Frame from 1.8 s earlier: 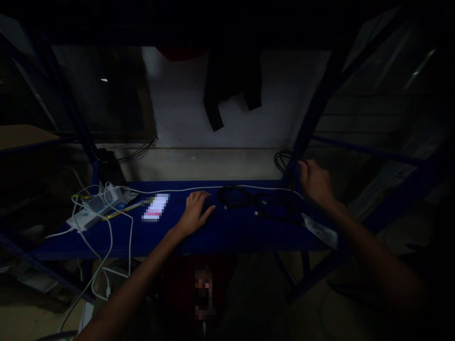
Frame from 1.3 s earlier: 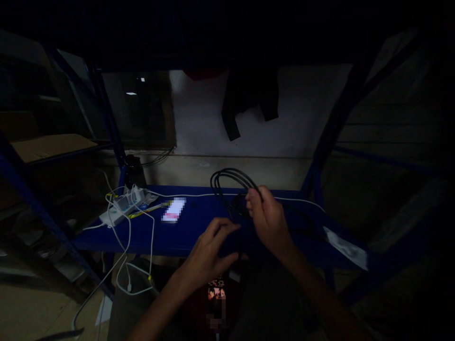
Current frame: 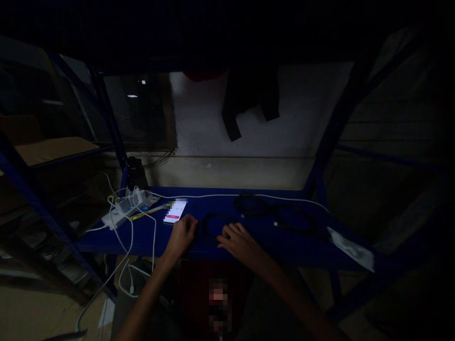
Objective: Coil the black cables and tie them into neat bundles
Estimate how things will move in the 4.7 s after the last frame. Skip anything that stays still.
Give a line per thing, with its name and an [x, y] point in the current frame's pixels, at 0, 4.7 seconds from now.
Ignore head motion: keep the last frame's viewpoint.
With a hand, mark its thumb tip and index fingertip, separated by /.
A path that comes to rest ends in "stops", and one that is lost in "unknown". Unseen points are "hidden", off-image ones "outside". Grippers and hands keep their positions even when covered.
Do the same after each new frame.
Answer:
left hand: [197, 221]/[197, 225] [197, 208]/[199, 202]
right hand: [220, 245]/[221, 241] [225, 280]/[227, 284]

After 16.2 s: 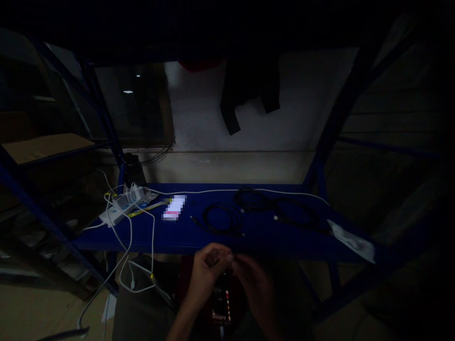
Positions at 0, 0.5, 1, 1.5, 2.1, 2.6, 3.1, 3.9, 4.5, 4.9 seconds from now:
left hand: [232, 257]/[229, 253] [233, 245]/[232, 240] [223, 232]/[222, 230] [223, 233]/[224, 227] [225, 237]/[223, 232] [225, 235]/[223, 232] [224, 230]/[224, 228] [223, 231]/[222, 224] [223, 230]/[222, 228] [222, 231]/[222, 229]
right hand: [234, 263]/[231, 259] [240, 241]/[238, 244] [232, 224]/[231, 227] [229, 219]/[227, 223] [231, 218]/[228, 222] [228, 216]/[227, 219] [227, 219]/[226, 224] [224, 224]/[226, 229] [222, 224]/[226, 229] [223, 224]/[224, 224]

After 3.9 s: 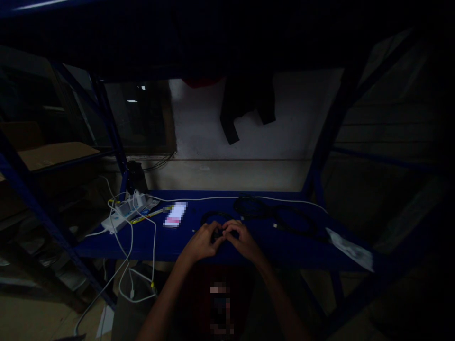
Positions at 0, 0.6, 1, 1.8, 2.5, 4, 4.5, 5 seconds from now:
right hand: [224, 232]/[226, 237] [222, 231]/[226, 237] [223, 231]/[224, 232] stops

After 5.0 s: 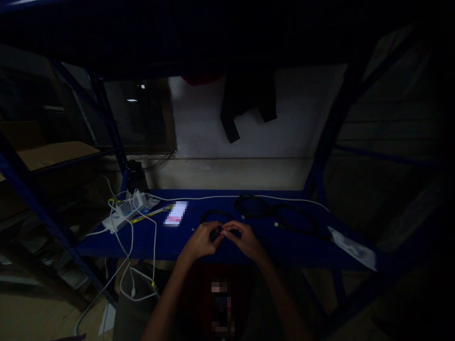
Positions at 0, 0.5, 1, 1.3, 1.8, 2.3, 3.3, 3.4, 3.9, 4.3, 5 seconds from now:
right hand: [222, 231]/[222, 229] [223, 230]/[222, 230] [224, 230]/[223, 232] [223, 231]/[224, 233] [223, 230]/[224, 235] [224, 231]/[223, 230] [222, 235]/[226, 240] [221, 236]/[225, 240] [222, 236]/[223, 232] stops

